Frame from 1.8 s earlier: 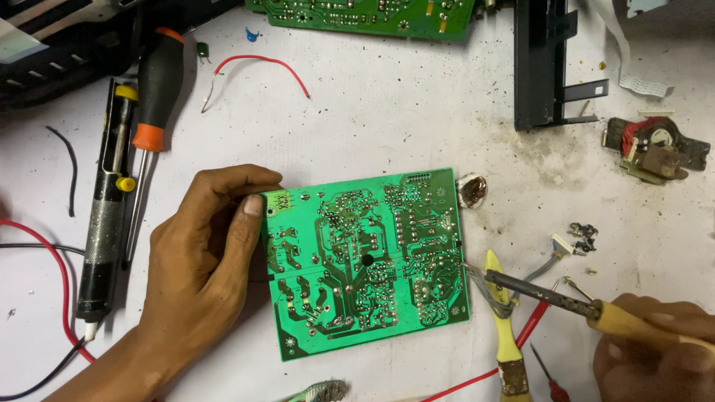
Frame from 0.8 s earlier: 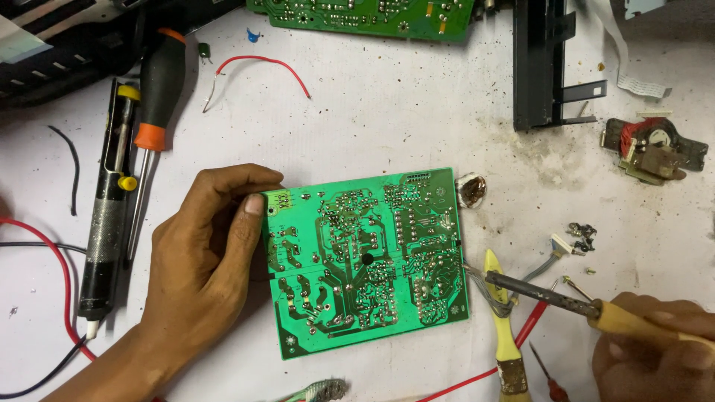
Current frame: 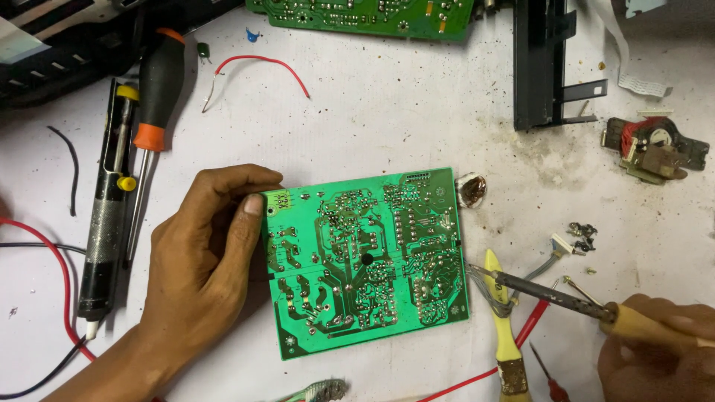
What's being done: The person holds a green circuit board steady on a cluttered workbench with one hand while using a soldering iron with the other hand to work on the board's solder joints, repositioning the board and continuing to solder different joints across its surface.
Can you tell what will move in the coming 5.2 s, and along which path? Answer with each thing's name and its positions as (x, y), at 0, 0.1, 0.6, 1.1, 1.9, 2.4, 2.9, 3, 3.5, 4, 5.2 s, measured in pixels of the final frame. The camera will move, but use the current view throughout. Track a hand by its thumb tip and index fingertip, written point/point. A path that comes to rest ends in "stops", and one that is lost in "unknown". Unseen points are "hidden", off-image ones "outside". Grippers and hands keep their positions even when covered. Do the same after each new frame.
right hand: (638, 336)/(622, 345) (635, 332)/(626, 340) (636, 329)/(626, 344) (632, 326)/(612, 354) (632, 338)/(612, 338) (643, 332)/(644, 346) (630, 315)/(640, 347) (651, 326)/(625, 354) (638, 338)/(623, 348) (637, 327)/(630, 349) (635, 337)/(637, 348)

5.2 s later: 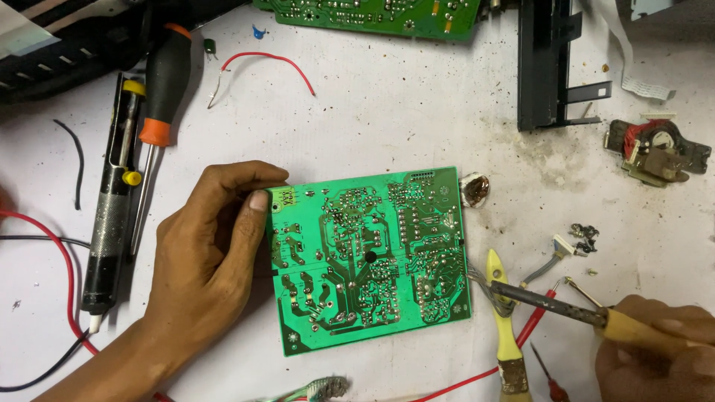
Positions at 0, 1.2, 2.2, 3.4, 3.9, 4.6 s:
soldering iron with wooden handle: (608, 323) (613, 323) (606, 322) (614, 284) (593, 272) (583, 272)
left hand: (259, 199)/(276, 176) (259, 198)/(276, 176) (258, 199)/(278, 178) (276, 205)/(281, 179) stops
right hand: (635, 339)/(637, 350) (635, 353)/(620, 350) (631, 326)/(620, 345) (697, 293)/(672, 290) (649, 294)/(631, 284) (633, 283)/(621, 283)

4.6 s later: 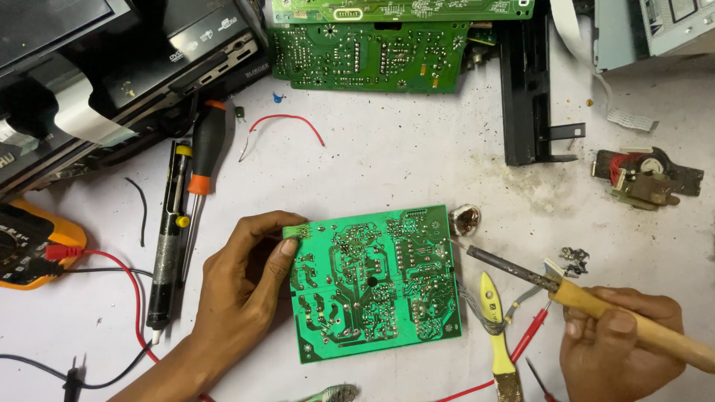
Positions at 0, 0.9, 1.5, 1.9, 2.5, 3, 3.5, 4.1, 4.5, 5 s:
soldering iron with wooden handle: (570, 294) (587, 296) (583, 300) (583, 305) (580, 310) (596, 305) (577, 302) (573, 310) (568, 313) (583, 310)
right hand: (613, 305)/(605, 305) (628, 314)/(619, 310) (624, 322)/(619, 315) (625, 327)/(623, 323) (622, 327)/(618, 328) (635, 321)/(630, 319) (603, 322)/(623, 316) (618, 325)/(620, 323) (618, 336)/(618, 324) (591, 319)/(609, 350)

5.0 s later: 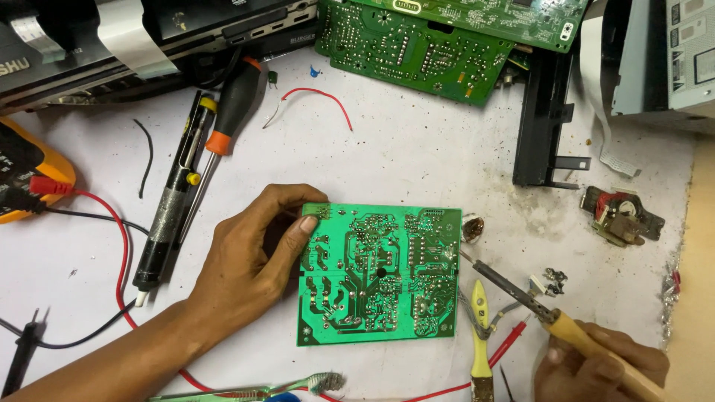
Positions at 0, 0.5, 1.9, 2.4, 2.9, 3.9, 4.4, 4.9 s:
soldering iron with wooden handle: (562, 326) (551, 323) (546, 337) (547, 336) (541, 332) (555, 322) (533, 314) (528, 314)
right hand: (567, 335)/(581, 364) (586, 342)/(591, 339) (567, 367)/(590, 355) (577, 366)/(591, 365) (575, 360)/(583, 352) (593, 345)/(594, 333) (576, 339)/(569, 322) (564, 327)/(564, 323)

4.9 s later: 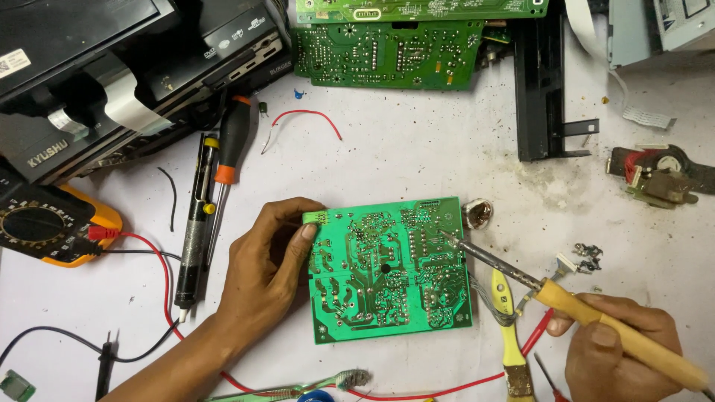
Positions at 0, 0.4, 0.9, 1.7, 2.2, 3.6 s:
soldering iron with wooden handle: (555, 296) (553, 303) (553, 303) (566, 297) (562, 297) (618, 293)
right hand: (596, 307)/(599, 302) (586, 321)/(576, 315) (589, 325)/(571, 320) (603, 334)/(611, 301) (597, 326)/(605, 303) (666, 328)/(641, 327)

